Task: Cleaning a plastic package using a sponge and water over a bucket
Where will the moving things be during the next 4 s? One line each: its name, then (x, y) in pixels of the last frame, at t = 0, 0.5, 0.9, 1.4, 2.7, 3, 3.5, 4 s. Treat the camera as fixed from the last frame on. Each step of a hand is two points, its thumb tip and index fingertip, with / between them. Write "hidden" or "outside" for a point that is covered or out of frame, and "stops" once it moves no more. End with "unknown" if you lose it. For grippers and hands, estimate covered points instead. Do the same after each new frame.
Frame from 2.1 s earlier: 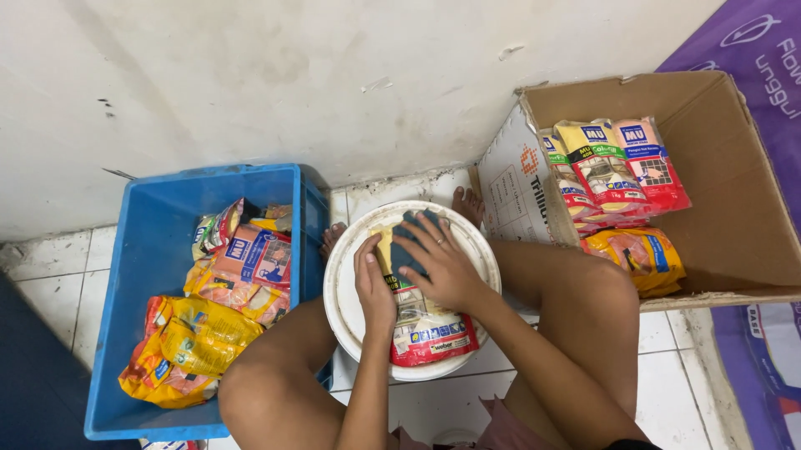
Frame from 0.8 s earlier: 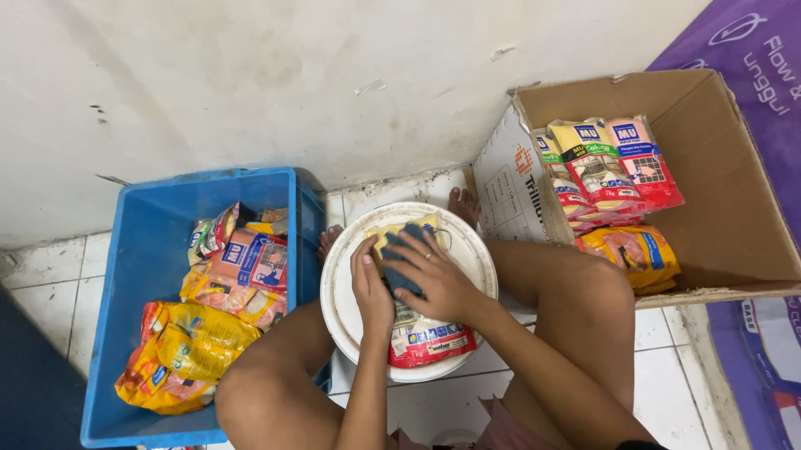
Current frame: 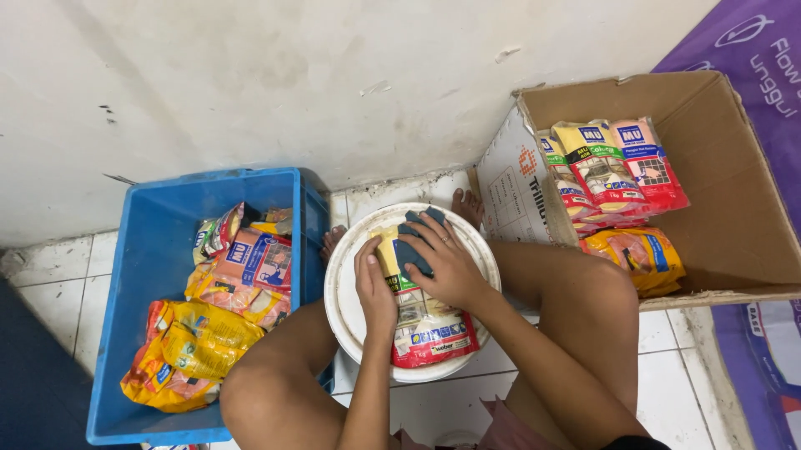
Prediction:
dark blue sponge: (416, 243) (415, 252) (408, 260) (407, 280) (402, 267) (403, 265) (403, 264) (410, 254)
right hand: (406, 267)/(399, 240) (409, 284)/(397, 262) (411, 294)/(397, 285) (417, 312)/(399, 303) (408, 299)/(386, 261) (410, 299)/(387, 260) (409, 297)/(386, 261) (415, 286)/(394, 249)

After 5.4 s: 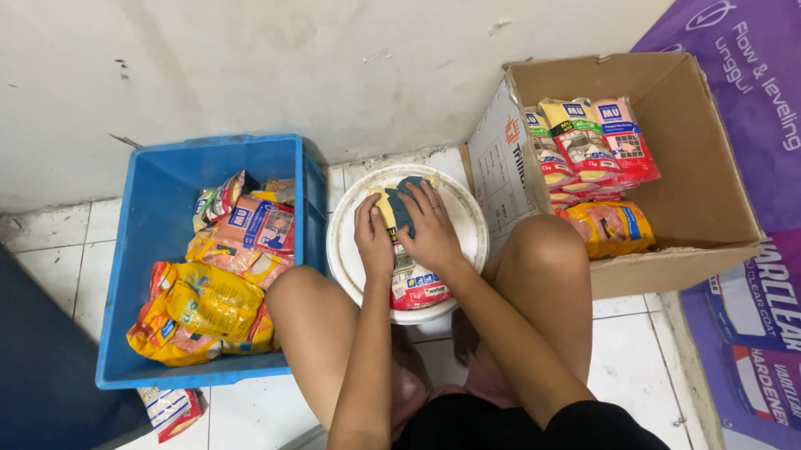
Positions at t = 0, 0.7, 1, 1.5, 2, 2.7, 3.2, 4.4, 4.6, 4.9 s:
dark blue sponge: (405, 206) (409, 206) (410, 204) (414, 231) (420, 246) (410, 242) (394, 205) (409, 232) (401, 196) (407, 227)
left hand: (373, 210)/(379, 195) (375, 212)/(379, 196) (386, 213)/(385, 195) (388, 217)/(384, 198) (381, 217)/(384, 199) (379, 220)/(381, 201) stops
right hand: (406, 227)/(400, 195) (409, 229)/(401, 196) (410, 232)/(397, 201) (416, 259)/(397, 236) (408, 269)/(415, 263) (415, 262)/(405, 241) (394, 223)/(379, 206) (396, 252)/(406, 252) (385, 207)/(394, 207) (401, 245)/(408, 248)

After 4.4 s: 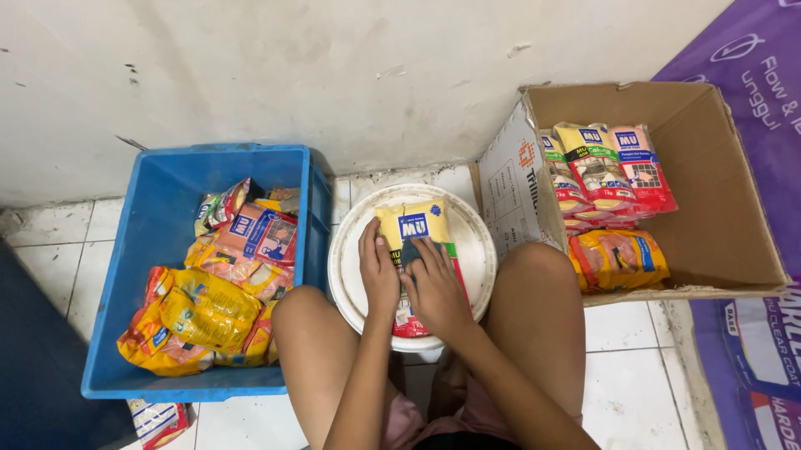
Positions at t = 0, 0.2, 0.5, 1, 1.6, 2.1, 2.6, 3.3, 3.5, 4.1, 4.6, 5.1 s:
dark blue sponge: (416, 255) (409, 217) (413, 249) (408, 226) (406, 288) (427, 212) (435, 236) (412, 287) (419, 299) (418, 229) (415, 223) (422, 223)
left hand: (378, 241)/(378, 220) (378, 241)/(379, 221) (378, 240)/(379, 221) (377, 238)/(379, 218) (366, 240)/(373, 218) (378, 239)/(378, 216) (381, 240)/(379, 217) (380, 244)/(385, 217) (386, 243)/(406, 226) (410, 262)/(423, 278) (387, 248)/(394, 236) (392, 243)/(394, 222)
right hand: (400, 276)/(410, 275) (391, 228)/(401, 227) (406, 268)/(413, 272) (403, 240)/(403, 214) (399, 303)/(390, 284) (425, 220)/(426, 201) (433, 251)/(430, 227) (409, 292)/(401, 278) (413, 298)/(402, 284) (412, 236)/(407, 224) (412, 235)/(406, 220) (418, 243)/(417, 221)

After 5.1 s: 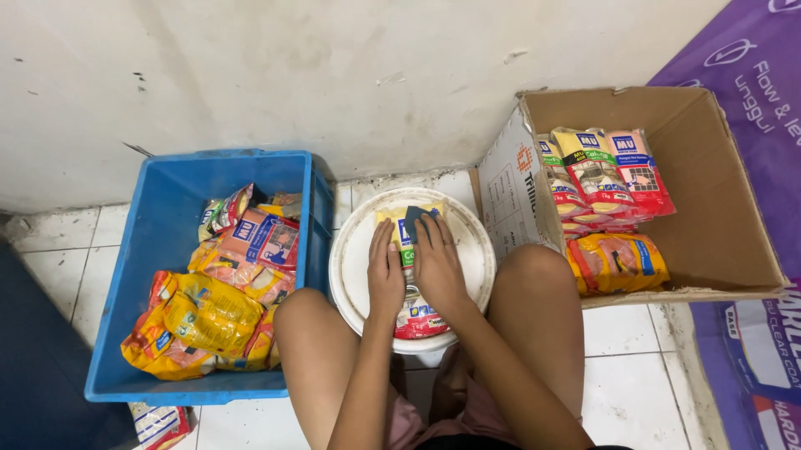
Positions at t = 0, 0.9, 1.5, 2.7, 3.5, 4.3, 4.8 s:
dark blue sponge: (421, 225) (414, 220) (422, 242) (413, 243) (422, 239) (425, 226) (426, 223)
left hand: (391, 244)/(393, 224) (389, 242)/(385, 221) (391, 242)/(387, 222) (390, 244)/(387, 223) (390, 243)/(389, 224) (380, 247)/(378, 229) (359, 223)/(345, 210)
right hand: (417, 245)/(416, 223) (409, 239)/(406, 218) (417, 256)/(412, 234) (407, 265)/(403, 242) (418, 266)/(414, 241) (421, 249)/(419, 226) (420, 249)/(418, 227)

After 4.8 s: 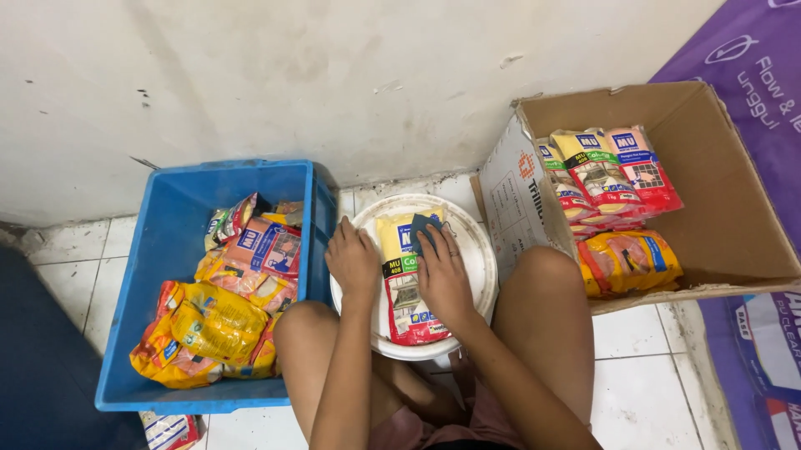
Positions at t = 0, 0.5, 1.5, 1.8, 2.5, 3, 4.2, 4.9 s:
dark blue sponge: (425, 231) (426, 231) (414, 239) (423, 280) (423, 285) (412, 252) (420, 253) (425, 278)
left hand: (360, 232)/(346, 220) (357, 231)/(349, 228) (404, 262)/(401, 239) (402, 263)/(400, 238) (405, 262)/(403, 239) (400, 261)/(398, 237) (403, 270)/(406, 275) (400, 266)/(401, 249)
right hand: (419, 258)/(418, 236) (420, 257)/(417, 234) (410, 266)/(405, 244) (421, 307)/(414, 285) (424, 311)/(415, 291) (407, 262)/(401, 247) (404, 256)/(412, 248) (420, 302)/(415, 283)

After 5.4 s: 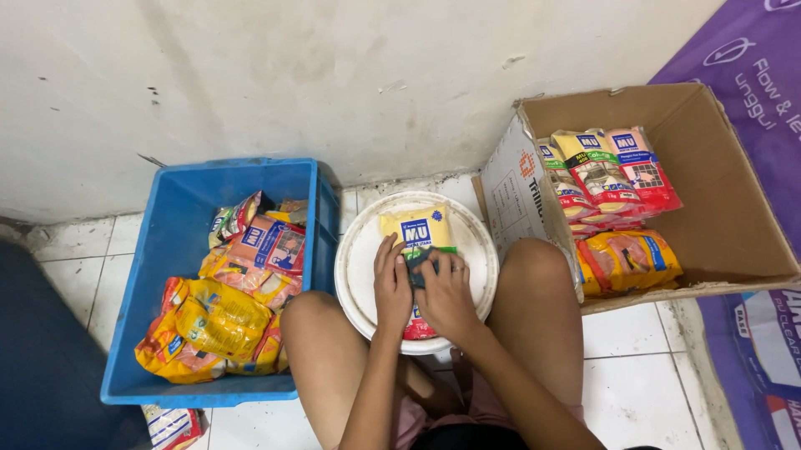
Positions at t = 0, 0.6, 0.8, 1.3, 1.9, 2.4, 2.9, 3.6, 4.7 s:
dark blue sponge: (425, 266) (413, 244) (424, 271) (413, 239) (420, 252) (429, 287) (414, 247) (413, 245) (429, 286)
right hand: (423, 290)/(419, 275) (414, 260)/(404, 243) (424, 293)/(414, 279) (407, 252)/(406, 248) (411, 267)/(410, 248) (428, 308)/(421, 288) (410, 269)/(407, 249) (408, 263)/(405, 245) (425, 306)/(419, 287)

